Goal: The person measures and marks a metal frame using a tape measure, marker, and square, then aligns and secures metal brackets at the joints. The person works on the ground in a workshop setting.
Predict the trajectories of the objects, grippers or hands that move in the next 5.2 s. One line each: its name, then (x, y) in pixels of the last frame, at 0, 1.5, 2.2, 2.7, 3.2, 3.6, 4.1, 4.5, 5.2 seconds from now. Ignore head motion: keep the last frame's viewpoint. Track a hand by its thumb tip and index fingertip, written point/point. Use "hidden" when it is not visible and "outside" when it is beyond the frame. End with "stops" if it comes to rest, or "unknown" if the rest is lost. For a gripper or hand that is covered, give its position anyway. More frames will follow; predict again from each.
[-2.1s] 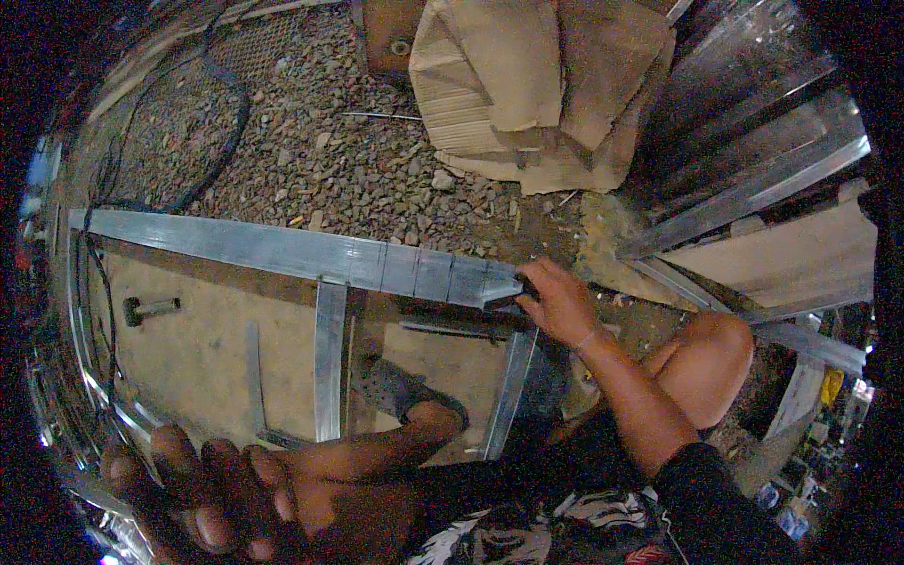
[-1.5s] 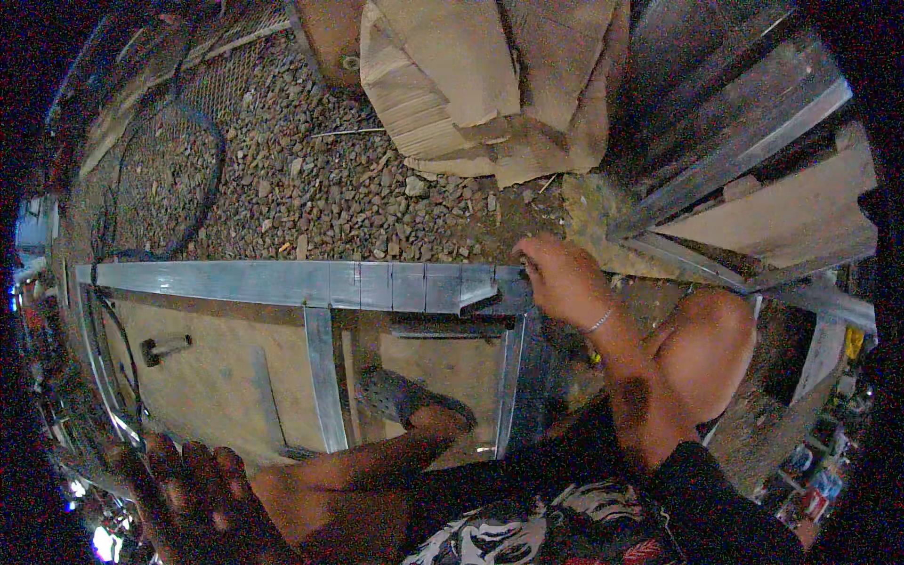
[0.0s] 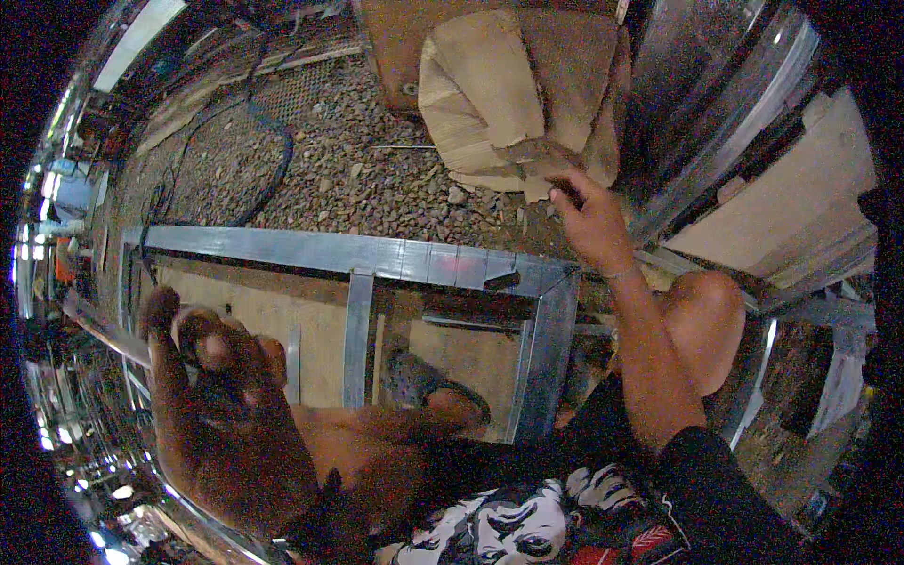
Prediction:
white marker pen: (107, 329) (281, 462) (422, 339) (449, 180) (438, 235) (438, 233) (482, 177) (408, 309) (624, 445)
left hand: (197, 361)/(158, 286) (337, 451)/(338, 429) (395, 362)/(404, 356) (315, 324)/(325, 328) (338, 302)/(341, 310) (338, 299)/(341, 307) (333, 293)/(334, 294) (268, 323)/(284, 299) (478, 467)/(473, 414)
right hand: (554, 192)/(552, 175) (486, 247)/(482, 223) (397, 357)/(404, 353) (416, 185)/(422, 187) (414, 248)/(427, 243) (414, 243)/(427, 239) (453, 168)/(453, 170) (370, 314)/(385, 282) (604, 513)/(615, 471)

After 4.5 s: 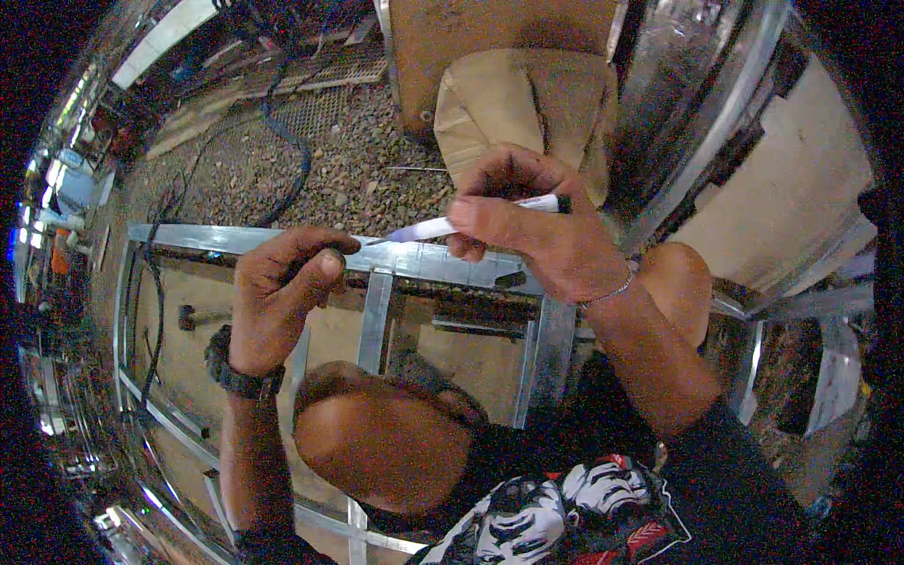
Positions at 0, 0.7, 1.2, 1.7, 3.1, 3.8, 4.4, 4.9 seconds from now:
white marker pen: (477, 220) (628, 299) (629, 290) (608, 268) (266, 286) (201, 316) (211, 295) (212, 295)
purple and yellow tape measure: hidden hidden (655, 363) (655, 363) (350, 304) (258, 363) (268, 363) (272, 359)
small metal bracket: hidden hidden hidden hidden hidden (504, 273) (488, 282) hidden
left hand: (340, 258)/(347, 248) (533, 316)/(526, 279) (585, 314)/(565, 286) (563, 279)/(561, 262) (273, 327)/(297, 289) (191, 341)/(231, 299) (196, 326)/(243, 282) (202, 328)/(247, 284)
right hand: (456, 217)/(459, 207) (628, 324)/(626, 296) (686, 265)/(640, 268) (692, 231)/(635, 216) (384, 326)/(370, 241) (512, 286)/(497, 265) (499, 296)/(488, 280) (500, 292)/(490, 281)

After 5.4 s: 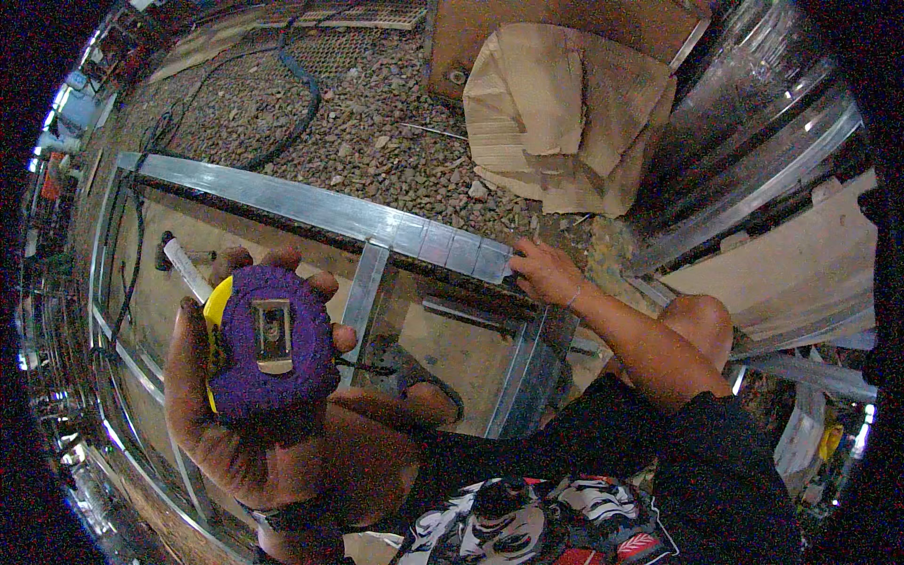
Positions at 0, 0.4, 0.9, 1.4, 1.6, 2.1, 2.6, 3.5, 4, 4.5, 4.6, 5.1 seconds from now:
white marker pen: (186, 268) (183, 270) (183, 271) (186, 268) (186, 268) (186, 269) (190, 267) (184, 271) (181, 275) (142, 293) (146, 292) (175, 247)
purple and yellow tape measure: (271, 340) (268, 340) (269, 343) (271, 340) (272, 339) (273, 341) (276, 340) (270, 344) (267, 348) (196, 355) (190, 361) (209, 316)
left hand: (170, 313)/(240, 252) (168, 315)/(240, 248) (167, 311)/(241, 248) (170, 310)/(243, 249) (171, 313)/(243, 251) (170, 311)/(246, 250) (174, 308)/(248, 247) (167, 316)/(242, 253) (165, 321)/(239, 257) (115, 336)/(175, 272) (118, 332)/(181, 276) (143, 270)/(206, 246)

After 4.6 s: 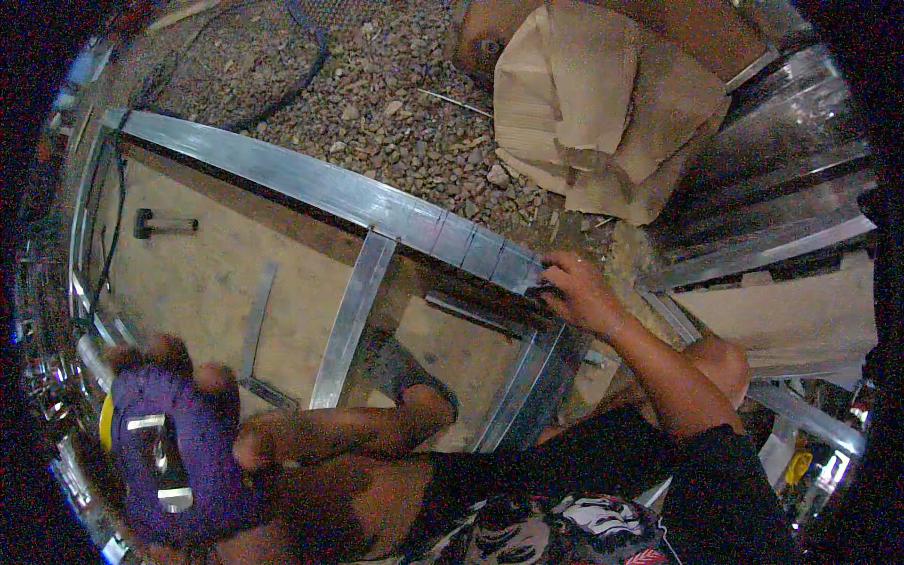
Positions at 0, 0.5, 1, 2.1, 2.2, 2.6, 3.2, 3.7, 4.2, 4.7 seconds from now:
white marker pen: (95, 364) (122, 286) (124, 271) (128, 273) (127, 272) (130, 270) (145, 255) (129, 302) (129, 330) (144, 384)
purple and yellow tape measure: (169, 455) (180, 383) (179, 372) (187, 371) (188, 372) (190, 370) (202, 362) (209, 381) (238, 393) (267, 425)
small metal bracket: (541, 274) (543, 272) (544, 272) (544, 273) (544, 272) (544, 272) (543, 274) (630, 209) (538, 251) (533, 257)
left hand: (78, 423)/(134, 335) (85, 332)/(164, 276) (102, 323)/(179, 266) (90, 341)/(170, 269) (87, 345)/(167, 271) (92, 336)/(172, 270) (83, 325)/(177, 240) (115, 355)/(180, 279) (116, 371)/(189, 276) (143, 429)/(205, 315)
right hand: (549, 298)/(545, 279) (552, 299)/(544, 283) (552, 301)/(543, 283) (550, 302)/(544, 282) (551, 301)/(545, 282) (549, 301)/(545, 282) (555, 300)/(545, 271) (628, 214)/(617, 186) (547, 283)/(523, 247) (538, 285)/(524, 253)

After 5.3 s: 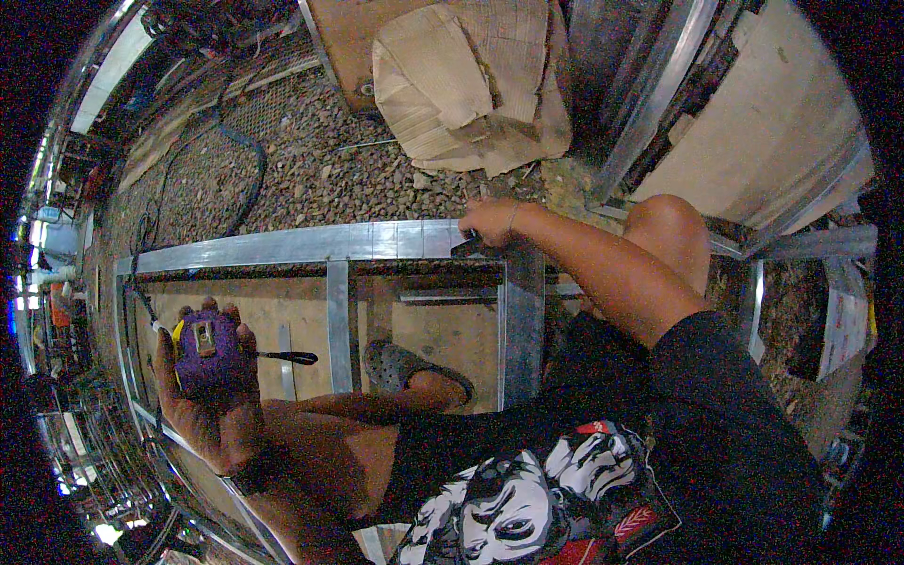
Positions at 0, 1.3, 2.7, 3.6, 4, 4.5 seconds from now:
small metal bracket: (470, 233) (470, 225) (502, 91) hidden hidden hidden
left hand: (159, 341)/(182, 309) (153, 369)/(176, 325) (156, 349)/(182, 322) (342, 385)/(333, 384) (365, 389)/(357, 389) (375, 389)/(367, 389)
right hand: (490, 252)/(464, 236) (490, 237)/(482, 230) (483, 111)/(480, 89) unknown

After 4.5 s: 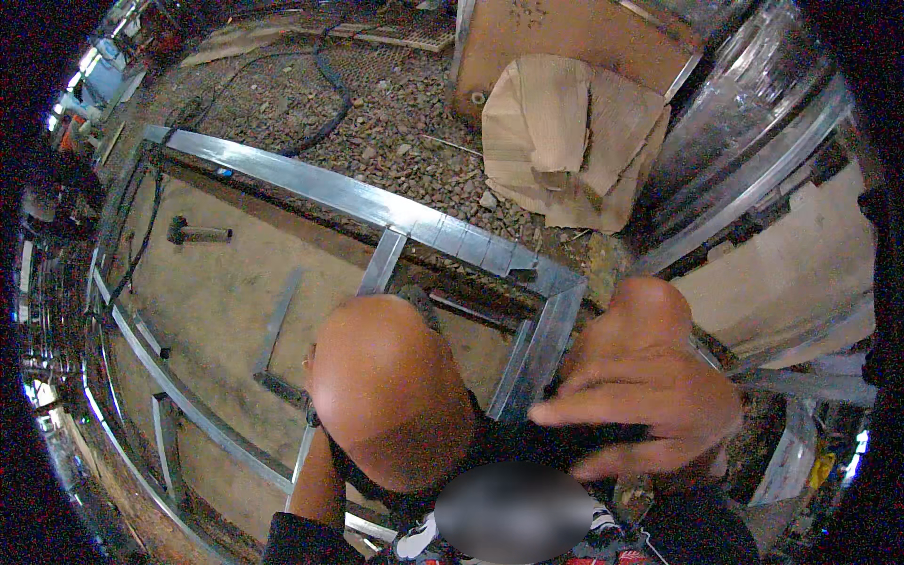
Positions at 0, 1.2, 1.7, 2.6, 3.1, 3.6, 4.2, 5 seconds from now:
white marker pen: hidden hidden hidden hidden hidden (398, 391) (407, 304) (288, 307)
purple and yellow tape measure: hidden (319, 376) hidden hidden hidden (402, 392) (375, 389) (375, 389)
small metal bracket: (523, 274) (523, 274) (523, 274) (524, 270) (483, 273) (471, 276) (439, 295) (323, 318)
small metal bracket: hidden hidden (548, 274) (522, 263) (489, 265) (477, 271) (444, 289) (323, 310)
left hand: (360, 378)/(350, 374) (371, 434)/(360, 432) (372, 414)/(362, 414) (373, 410)/(363, 408) (401, 401)/(395, 400) (403, 393)/(394, 389) (423, 300)/(417, 288) (310, 308)/(305, 312)
right hand: (585, 478)/(547, 422) (512, 356)/(512, 341) (547, 279)/(542, 260) (526, 275)/(530, 263) (486, 281)/(494, 274) (472, 282)/(478, 277) (445, 298)/(449, 289) (379, 292)/(366, 265)

